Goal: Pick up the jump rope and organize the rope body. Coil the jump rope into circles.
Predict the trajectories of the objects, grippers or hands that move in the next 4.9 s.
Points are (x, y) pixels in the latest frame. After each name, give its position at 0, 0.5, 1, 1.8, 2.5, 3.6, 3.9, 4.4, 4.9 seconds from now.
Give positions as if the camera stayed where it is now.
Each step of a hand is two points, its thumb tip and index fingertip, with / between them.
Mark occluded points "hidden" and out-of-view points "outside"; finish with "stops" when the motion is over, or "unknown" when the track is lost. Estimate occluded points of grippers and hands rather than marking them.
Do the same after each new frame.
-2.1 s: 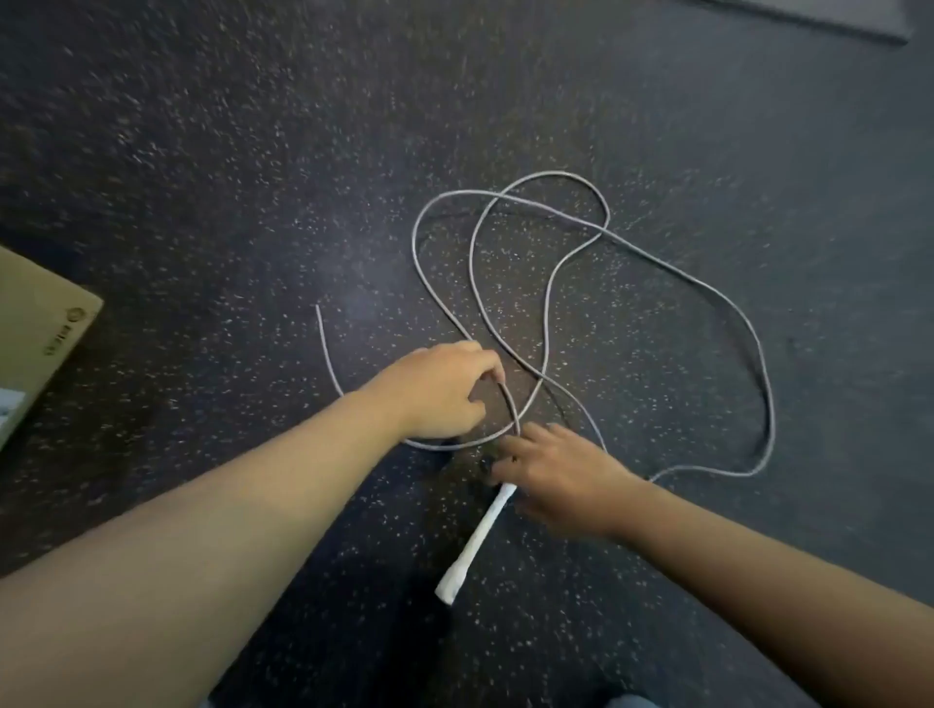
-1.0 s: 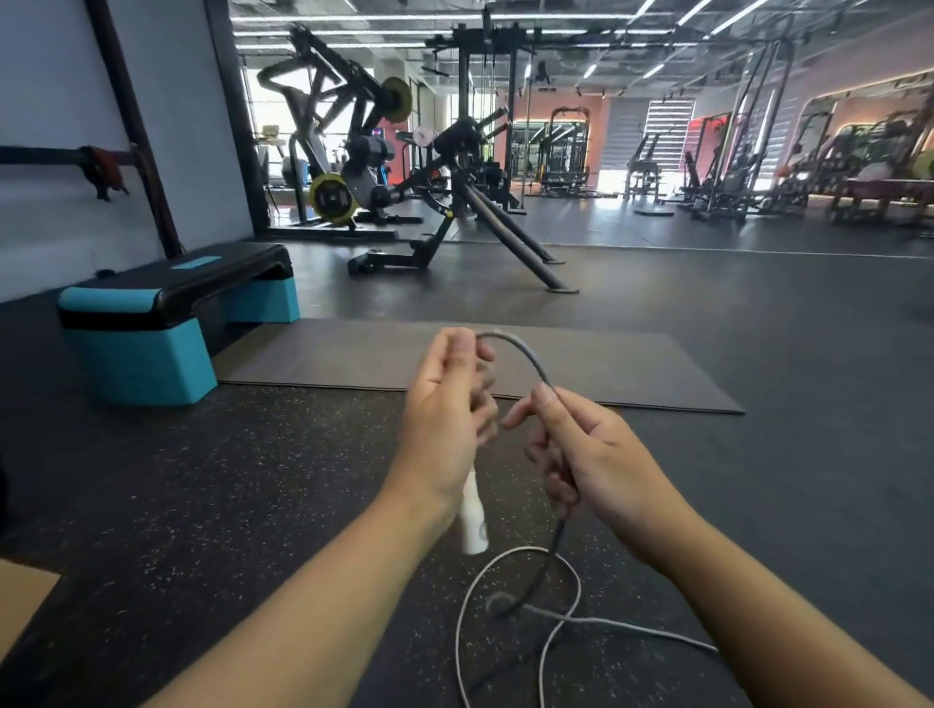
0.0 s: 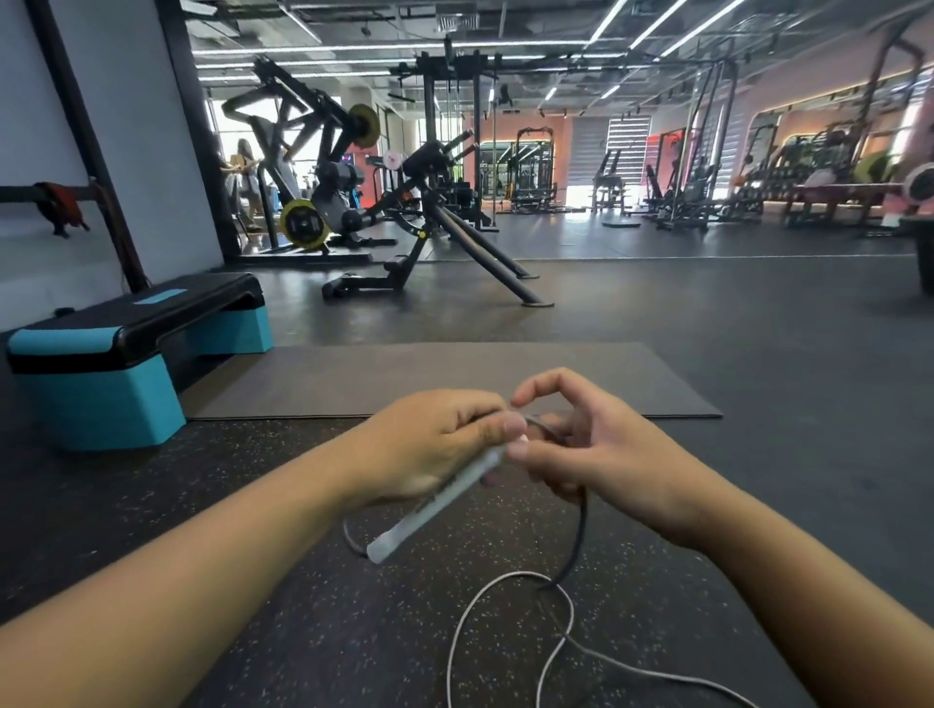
gray jump rope with white handle: (482, 470) (466, 409) (497, 411) (489, 305) (526, 326) (567, 492) (482, 451) (471, 359) (488, 272)
left hand: (519, 407)/(509, 442) (348, 330)/(407, 337) (471, 327)/(467, 320) (430, 199)/(442, 250) (479, 340)/(420, 329) (566, 467)/(545, 451) (447, 433)/(428, 443) (444, 320)/(464, 366) (506, 278)/(538, 285)
right hand: (518, 443)/(524, 418) (508, 423)/(473, 452) (513, 391)/(525, 426) (607, 303)/(577, 349) (539, 284)/(536, 331) (543, 413)/(589, 439) (607, 389)/(683, 399) (622, 318)/(603, 344) (505, 342)/(489, 341)

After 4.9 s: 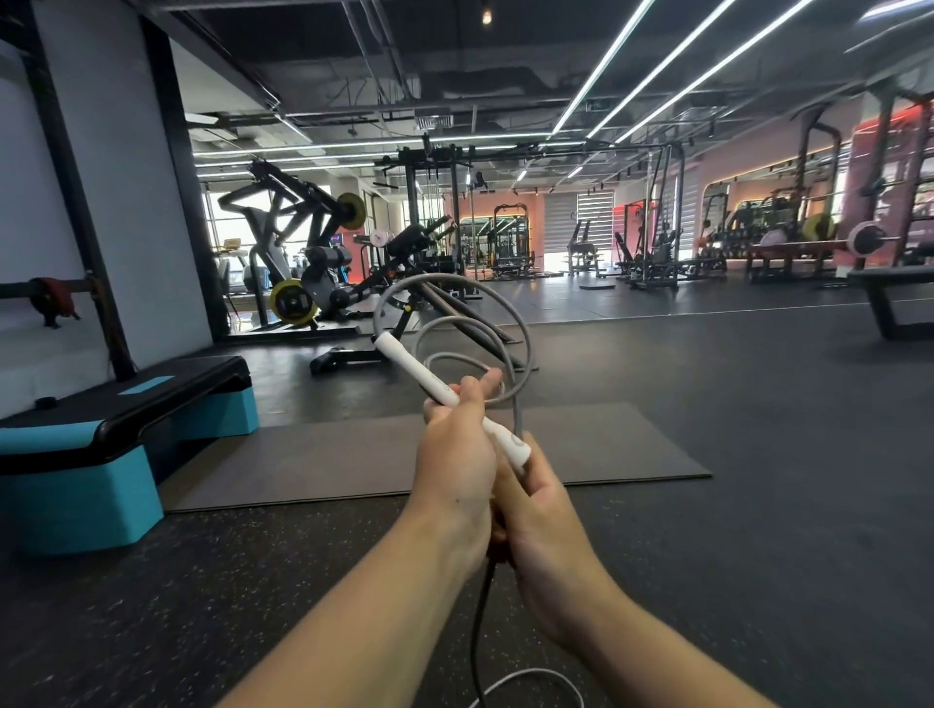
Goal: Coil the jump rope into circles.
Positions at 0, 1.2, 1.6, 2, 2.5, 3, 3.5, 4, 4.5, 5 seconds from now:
gray jump rope with white handle: (455, 372) (529, 535) (546, 557) (526, 558) (524, 573) (381, 518) (460, 409) (465, 411) (504, 491) (546, 560)
left hand: (471, 379)/(502, 382) (513, 459)/(513, 437) (524, 470)/(533, 429) (446, 463)/(463, 460) (502, 508)/(501, 495) (349, 472)/(358, 483) (439, 408)/(461, 434) (494, 422)/(523, 428) (499, 433)/(513, 388) (546, 484)/(559, 387)
right hand: (471, 442)/(460, 438) (522, 385)/(519, 470) (521, 379)/(491, 456) (487, 493)/(491, 488) (501, 495)/(518, 486) (594, 450)/(664, 471) (515, 429)/(477, 444) (486, 427)/(485, 449) (485, 416)/(491, 438) (545, 382)/(509, 451)

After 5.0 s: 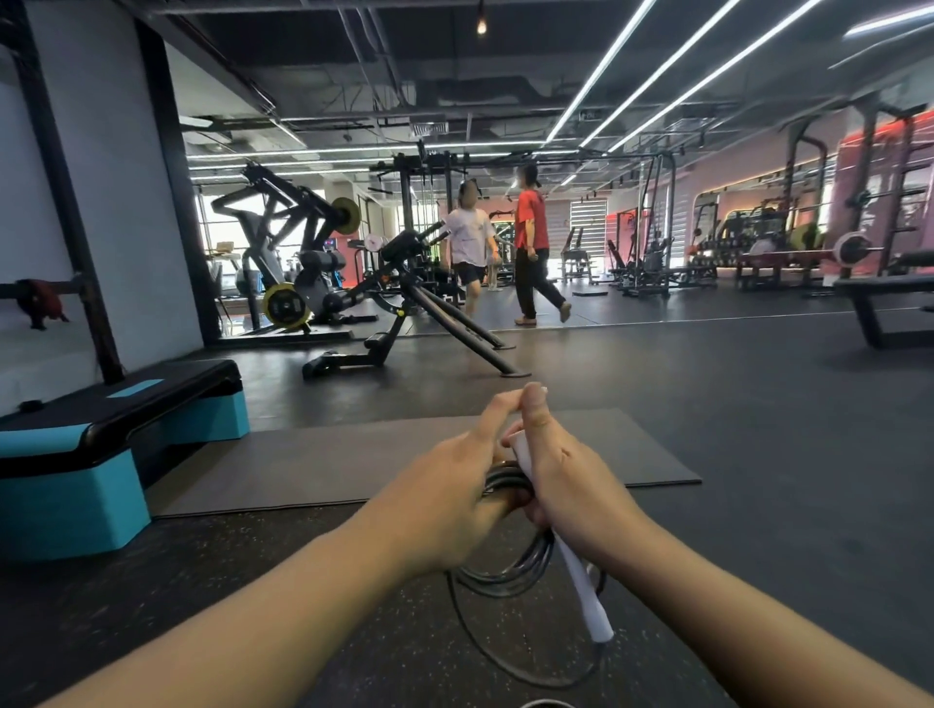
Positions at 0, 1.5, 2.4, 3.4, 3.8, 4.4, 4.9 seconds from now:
gray jump rope with white handle: (533, 562) (535, 562) (499, 601) (416, 412) (435, 383) (461, 410) (517, 524)
left hand: (534, 487)/(547, 391) (517, 447)/(502, 476) (521, 573)/(475, 575) (395, 382)/(387, 416) (403, 375)/(472, 383) (492, 423)/(517, 426) (486, 454)/(511, 422)
right hand: (532, 386)/(498, 455) (507, 501)/(514, 537) (530, 439)/(563, 526) (574, 398)/(549, 401) (470, 399)/(441, 416) (491, 400)/(483, 433) (483, 458)/(486, 481)

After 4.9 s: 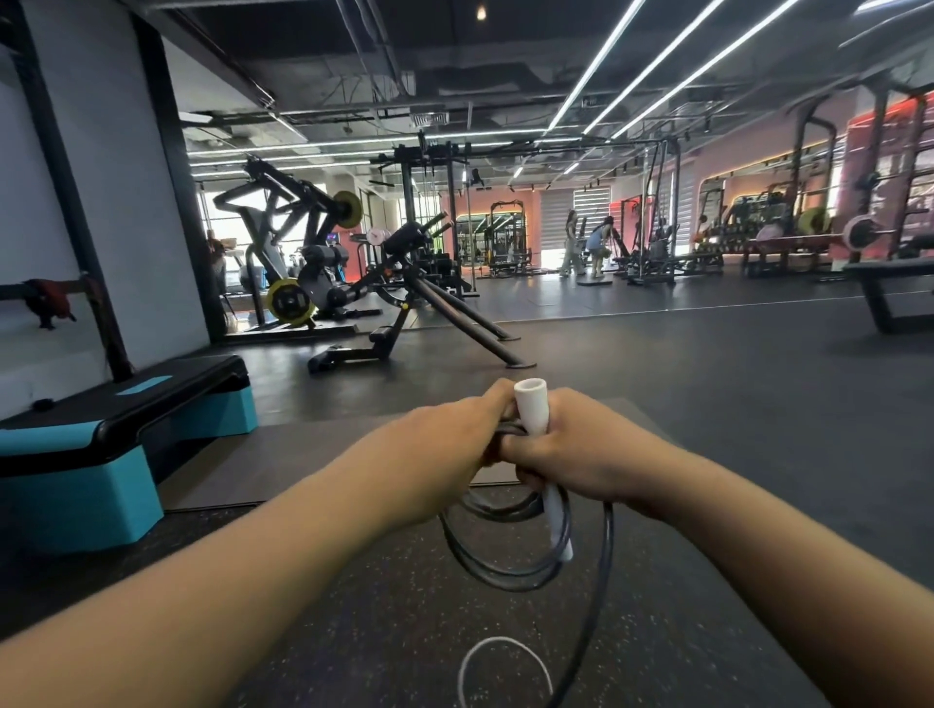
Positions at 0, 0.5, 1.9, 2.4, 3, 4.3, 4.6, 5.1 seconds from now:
gray jump rope with white handle: (525, 511) (544, 577) (478, 506) (430, 442) (451, 363) (537, 517) (563, 549) (530, 531)
left hand: (493, 443)/(517, 410) (490, 459)/(513, 434) (421, 425)/(433, 437) (392, 410)/(382, 427) (438, 355)/(489, 384) (501, 466)/(500, 434) (509, 461)/(549, 394) (479, 452)/(492, 424)
right hand: (490, 446)/(494, 468) (518, 521)/(526, 517) (483, 434)/(523, 421) (566, 351)/(546, 366) (463, 390)/(446, 399) (496, 455)/(518, 482) (511, 474)/(498, 451) (512, 492)/(526, 485)

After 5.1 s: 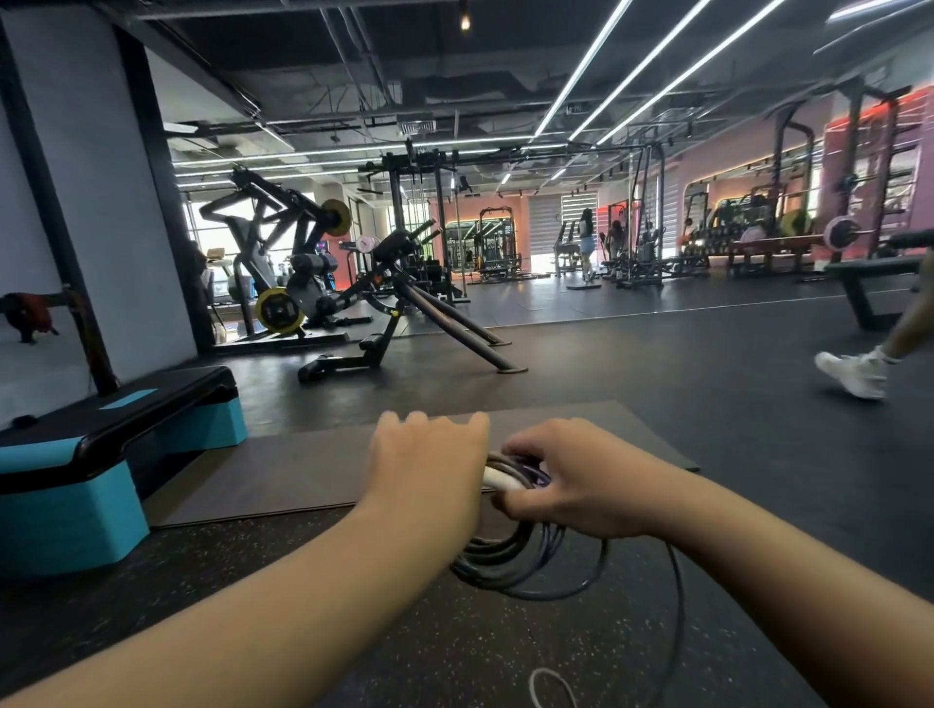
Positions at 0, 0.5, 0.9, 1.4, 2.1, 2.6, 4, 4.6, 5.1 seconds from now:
gray jump rope with white handle: (518, 540) (440, 538) (446, 433) (477, 366) (519, 468) (525, 532) (502, 370) (529, 487) (514, 447)
left hand: (465, 460)/(478, 432) (436, 486)/(426, 481) (462, 433)/(447, 441) (466, 372)/(521, 386) (519, 460)/(529, 342) (573, 490)/(558, 479) (498, 389)/(462, 382) (513, 453)/(518, 419) (487, 399)/(504, 404)
right hand: (499, 500)/(513, 493) (554, 441)/(612, 463) (554, 375)/(537, 412) (477, 405)/(479, 395) (508, 443)/(520, 439) (519, 453)/(522, 403) (506, 379)/(507, 401) (525, 454)/(530, 451) (575, 383)/(598, 437)

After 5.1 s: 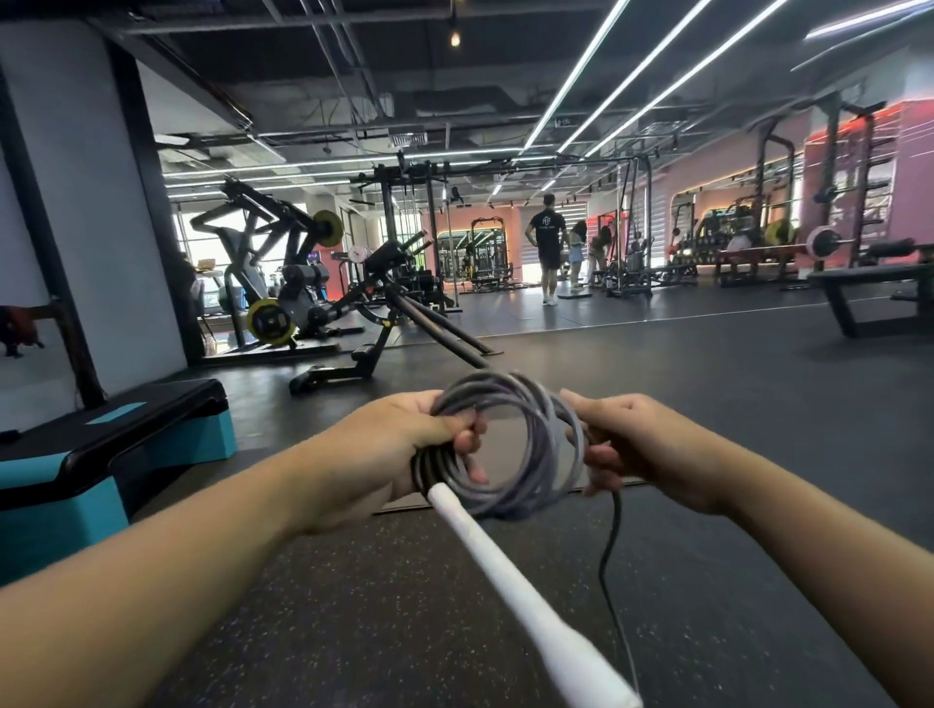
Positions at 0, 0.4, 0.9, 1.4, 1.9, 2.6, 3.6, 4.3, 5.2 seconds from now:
gray jump rope with white handle: (499, 460) (449, 382) (469, 462) (466, 502) (383, 448) (433, 369) (467, 514) (487, 523) (480, 367)
left hand: (473, 414)/(489, 419) (431, 402)/(439, 394) (439, 450)/(370, 368) (454, 431)/(474, 406) (352, 418)/(344, 427) (427, 369)/(450, 391) (526, 503)/(534, 391) (512, 409)/(517, 392) (429, 359)/(468, 371)
right hand: (558, 397)/(579, 449) (474, 450)/(465, 394) (448, 414)/(476, 445) (473, 444)/(483, 454) (543, 377)/(547, 412) (446, 472)/(452, 457) (474, 472)/(478, 481) (474, 481)/(480, 458) (464, 381)/(449, 394)

